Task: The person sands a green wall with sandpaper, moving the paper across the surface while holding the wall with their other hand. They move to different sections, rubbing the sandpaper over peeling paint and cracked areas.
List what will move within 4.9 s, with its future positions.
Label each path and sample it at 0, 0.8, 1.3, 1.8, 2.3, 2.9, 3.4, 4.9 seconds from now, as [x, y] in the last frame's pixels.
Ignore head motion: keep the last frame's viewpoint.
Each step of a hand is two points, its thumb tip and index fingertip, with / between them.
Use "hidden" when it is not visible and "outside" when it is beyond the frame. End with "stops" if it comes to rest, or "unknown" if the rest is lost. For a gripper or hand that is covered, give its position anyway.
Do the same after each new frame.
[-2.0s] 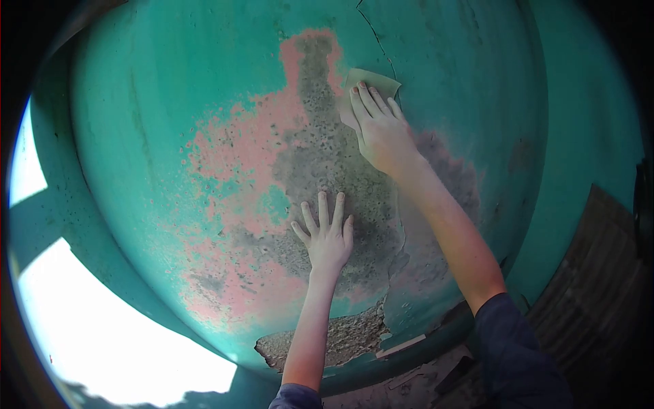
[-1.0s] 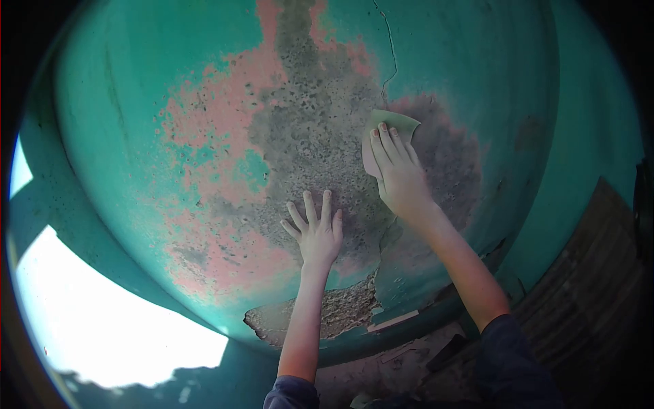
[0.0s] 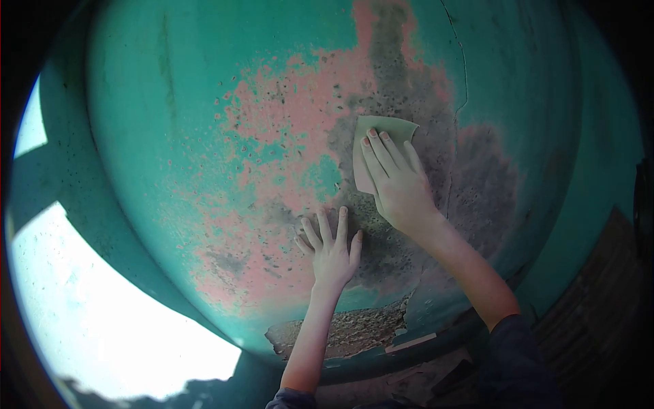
pale green sandpaper sheet: [382, 151] [367, 152] [372, 189] [375, 219] [283, 189] [277, 156] [279, 153] [329, 136]
left hand: [358, 237]/[340, 209] [360, 239]/[343, 212] [359, 239]/[345, 213] [355, 258]/[343, 232] [310, 263]/[285, 236] [296, 255]/[271, 238] [297, 256]/[271, 240] [343, 251]/[303, 232]
right hand: [378, 173]/[367, 137] [367, 177]/[353, 139] unknown

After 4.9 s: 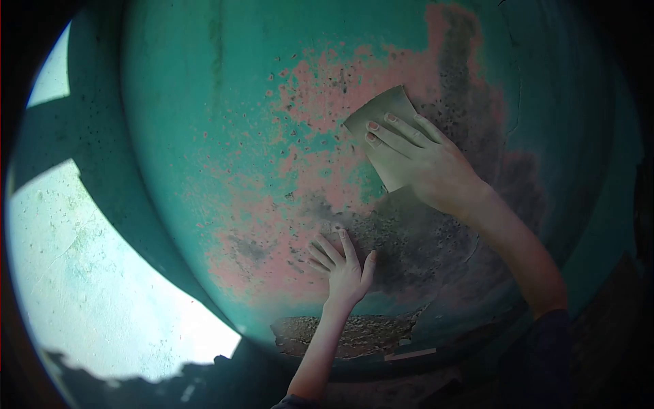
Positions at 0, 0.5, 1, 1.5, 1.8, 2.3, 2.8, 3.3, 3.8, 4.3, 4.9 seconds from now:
pale green sandpaper sheet: [388, 136] [403, 151] [415, 163] [417, 160] [412, 154] [403, 146] [422, 190] [438, 249] [440, 273] [455, 278] [474, 264]
right hand: [408, 166]/[376, 139] [416, 177]/[387, 149] [425, 184]/[397, 156] [426, 183]/[397, 153] unknown

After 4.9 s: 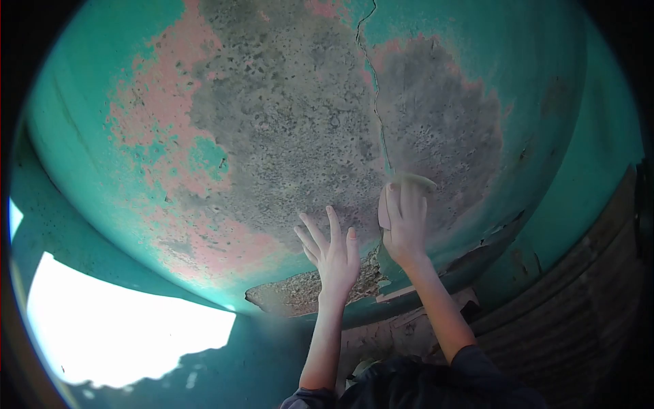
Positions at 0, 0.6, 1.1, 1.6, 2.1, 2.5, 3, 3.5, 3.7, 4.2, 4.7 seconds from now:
pale green sandpaper sheet: [405, 199] [402, 202] [398, 188] [397, 194] [395, 198] [395, 200] [395, 204] [390, 196] [389, 173] [363, 188] [309, 204]
left hand: [351, 234]/[329, 211] [347, 229]/[326, 201] stops
right hand: [391, 220]/[391, 185] [387, 222]/[390, 188] [377, 214]/[385, 178] stops

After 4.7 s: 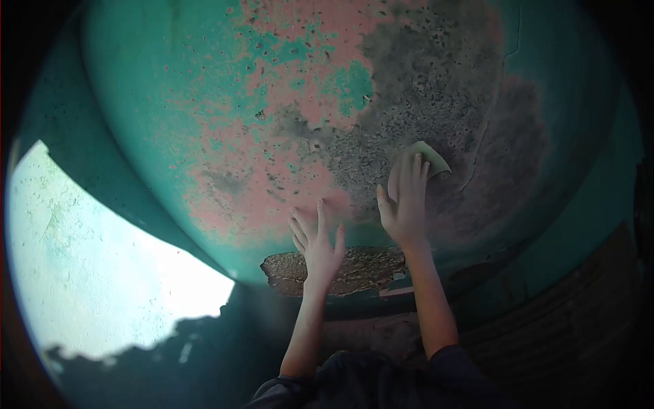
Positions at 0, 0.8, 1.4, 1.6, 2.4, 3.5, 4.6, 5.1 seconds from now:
pale green sandpaper sheet: [416, 171] [374, 190] [373, 222] [363, 201] [359, 191] [360, 226] [431, 223] [406, 226]
left hand: [342, 229]/[321, 202] [345, 228]/[306, 200] [343, 229]/[308, 202] [342, 228]/[312, 203] [333, 238]/[321, 208] [310, 219]/[297, 189] [348, 215]/[331, 191] [347, 215]/[334, 191]
right hand: [380, 195]/[409, 163] [352, 212]/[356, 184] [357, 232]/[355, 210] [349, 222]/[343, 197] [342, 217]/[338, 190] [346, 239]/[348, 213] [402, 217]/[422, 214] [385, 228]/[404, 220]

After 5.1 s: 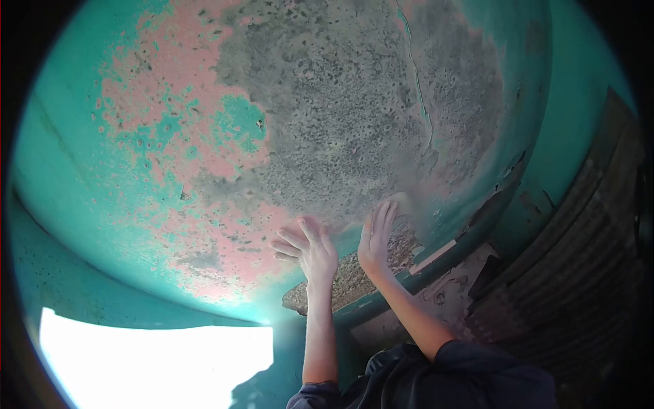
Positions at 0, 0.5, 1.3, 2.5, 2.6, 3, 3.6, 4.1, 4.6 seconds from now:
pale green sandpaper sheet: [390, 211] [356, 235] [393, 185] [428, 186] [435, 172] [456, 153] [455, 147] [468, 148] [489, 69]
left hand: [326, 230]/[299, 217] [327, 230]/[300, 217] [326, 231]/[301, 215] [328, 229]/[297, 216] [336, 224]/[301, 212] [414, 177]/[401, 146] [433, 167]/[413, 142] [431, 161]/[415, 136] [434, 134]/[415, 103]
right hand: [369, 224]/[386, 205] [345, 245]/[360, 221] [366, 206]/[385, 182] [404, 198]/[420, 179] [413, 188]/[430, 168] [439, 167]/[450, 149] [441, 165]/[449, 139] [449, 166]/[455, 137] [468, 77]/[475, 54]

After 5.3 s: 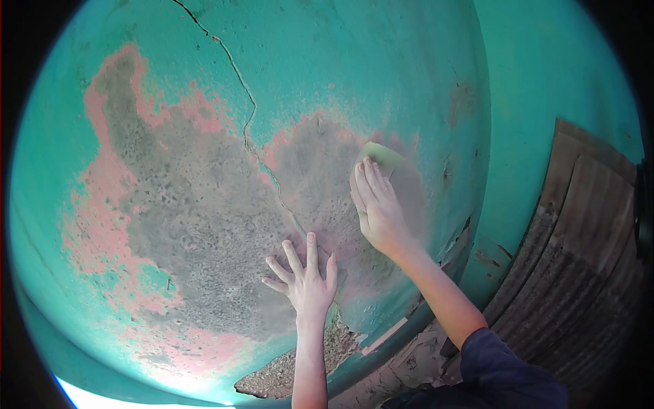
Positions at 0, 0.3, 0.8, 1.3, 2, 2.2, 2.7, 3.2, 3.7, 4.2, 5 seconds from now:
pale green sandpaper sheet: [376, 169] [378, 155] [365, 172] [368, 140] [366, 137] [368, 137] [368, 145] [407, 256] [404, 253] [383, 253] [392, 234]
left hand: [333, 260]/[308, 237] [332, 261]/[309, 237] [331, 268]/[309, 244] [327, 281]/[306, 259] unknown
right hand: [363, 197]/[362, 159] [362, 186]/[364, 152] [355, 195]/[351, 158] [355, 178]/[346, 139] [353, 180]/[343, 140] [355, 181]/[342, 140] [355, 188]/[347, 148] [389, 267]/[399, 250] [385, 267]/[395, 250] [366, 271]/[376, 245] [374, 262]/[381, 233]

